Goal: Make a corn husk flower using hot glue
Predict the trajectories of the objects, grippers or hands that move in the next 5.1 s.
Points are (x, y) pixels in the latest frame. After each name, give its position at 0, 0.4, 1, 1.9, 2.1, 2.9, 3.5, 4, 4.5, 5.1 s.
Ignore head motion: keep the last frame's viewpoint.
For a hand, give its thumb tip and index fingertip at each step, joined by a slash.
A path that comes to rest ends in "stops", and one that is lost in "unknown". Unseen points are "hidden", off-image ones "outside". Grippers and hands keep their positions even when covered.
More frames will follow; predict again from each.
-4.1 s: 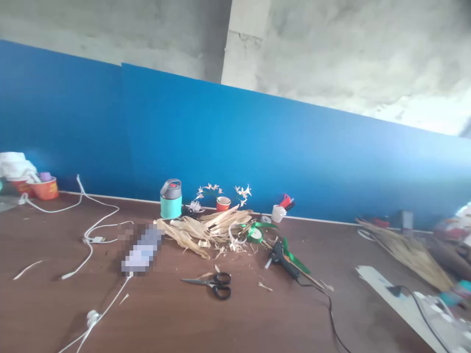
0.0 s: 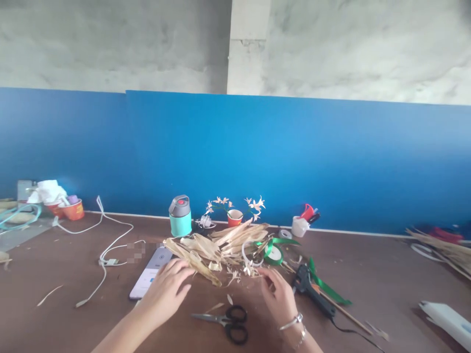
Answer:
small corn husk petal piece: (215, 266) (215, 266) (215, 266) (215, 266) (215, 266) (215, 266) (215, 266) (215, 266) (225, 268) (238, 270)
left hand: (182, 280)/(191, 271) (147, 291)/(156, 283) (149, 287)/(152, 271) (155, 274)/(160, 263) (167, 255)/(180, 248) (148, 274)/(164, 267) (139, 290)/(158, 279) (163, 278)/(180, 264) (230, 282)/(230, 282) (237, 270)/(237, 273)
right hand: (265, 279)/(256, 272) (258, 282)/(252, 278) (258, 283)/(252, 281) (256, 285)/(251, 284) (257, 285)/(251, 283) (257, 284)/(252, 284) (256, 285)/(251, 284) (257, 284)/(251, 283) (264, 279)/(256, 277) (246, 272)/(241, 267)

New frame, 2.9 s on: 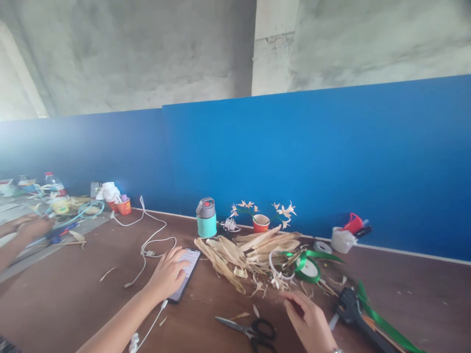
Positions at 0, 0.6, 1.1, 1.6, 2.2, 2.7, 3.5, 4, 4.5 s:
black hot glue gun: (349, 305) (349, 305) (349, 305) (349, 305) (349, 305) (349, 305) (346, 308) (346, 288) (282, 297)
small corn husk petal piece: (241, 273) (241, 273) (241, 273) (251, 276) (264, 281) (240, 260) (257, 271) (258, 267) (257, 266)
left hand: (179, 270)/(191, 265) (171, 283)/(187, 275) (191, 275)/(206, 264) (256, 291)/(256, 291) (264, 280)/(263, 283) (245, 264)/(244, 264) (257, 273)/(255, 274) (260, 272)/(258, 273) (258, 270)/(257, 274)
right hand: (287, 300)/(281, 299) (286, 301)/(280, 298) (287, 299)/(280, 297) (295, 296)/(285, 292) (274, 284)/(268, 278) (284, 286)/(277, 280) (376, 338)/(368, 321) (340, 293)/(341, 290) (281, 300)/(277, 299)

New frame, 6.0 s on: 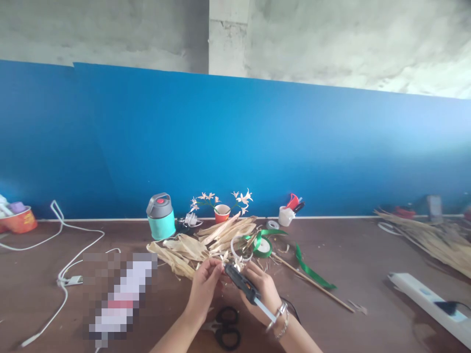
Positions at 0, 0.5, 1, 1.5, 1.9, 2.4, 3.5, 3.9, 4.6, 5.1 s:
black hot glue gun: (241, 281) (241, 281) (241, 282) (241, 282) (241, 281) (241, 282) (241, 282) (242, 282) (249, 272) (286, 261)
small corn husk petal piece: (224, 259) (224, 259) (224, 259) (224, 259) (224, 260) (224, 260) (224, 260) (224, 259) (220, 259) (203, 244)
left hand: (224, 263)/(223, 269) (224, 264)/(222, 269) (224, 264)/(223, 270) (224, 264)/(222, 270) (224, 264)/(223, 270) (225, 265)/(223, 270) (225, 265)/(223, 270) (224, 264)/(223, 270) (222, 261)/(221, 267) (206, 252)/(205, 253)
right hand: (244, 289)/(239, 286) (244, 289)/(240, 287) (243, 289)/(240, 287) (243, 288)/(239, 287) (243, 288)/(241, 289) (242, 288)/(241, 289) (242, 289)/(242, 291) (243, 287)/(243, 291) (252, 278)/(249, 272) (292, 276)/(295, 267)

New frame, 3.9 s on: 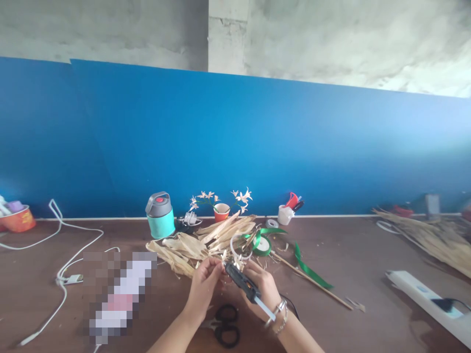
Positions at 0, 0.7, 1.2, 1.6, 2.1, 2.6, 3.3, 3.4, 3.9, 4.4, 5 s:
black hot glue gun: (241, 280) (248, 271) (285, 259) stops
small corn husk petal piece: (224, 258) (220, 258) (203, 243) (204, 245) (203, 245) (206, 250) (210, 253) stops
small corn husk flower: hidden hidden (238, 262) (238, 262) (225, 256) (212, 249) stops
left hand: (223, 263)/(222, 269) (221, 260)/(220, 266) (206, 251)/(204, 252) (205, 250)/(205, 252) (205, 250)/(205, 252) (207, 251)/(207, 256) (211, 253)/(210, 259) stops
right hand: (242, 285)/(243, 289) (251, 277)/(248, 270) (291, 274)/(294, 266) (255, 265)/(251, 265) (221, 266)/(219, 268) (217, 248)/(214, 246) (217, 250)/(215, 251) (217, 250)/(215, 251) (216, 249)/(218, 246) (218, 252)/(215, 250) (218, 252)/(214, 253)

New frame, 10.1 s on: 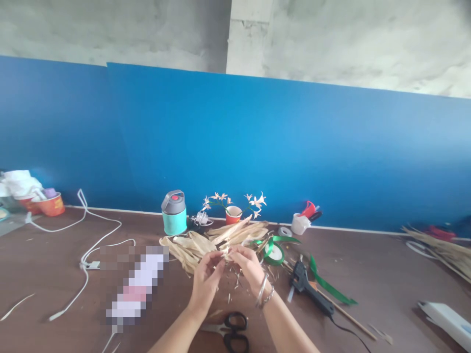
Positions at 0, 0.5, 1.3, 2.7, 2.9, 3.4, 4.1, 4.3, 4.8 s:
right hand: (230, 255)/(232, 261) (229, 256)/(229, 261) (229, 258)/(229, 264) (226, 262)/(225, 267) (225, 260)/(224, 267) (225, 260)/(225, 264) (227, 252)/(226, 255) (227, 253)/(224, 256) (223, 260)/(228, 269)

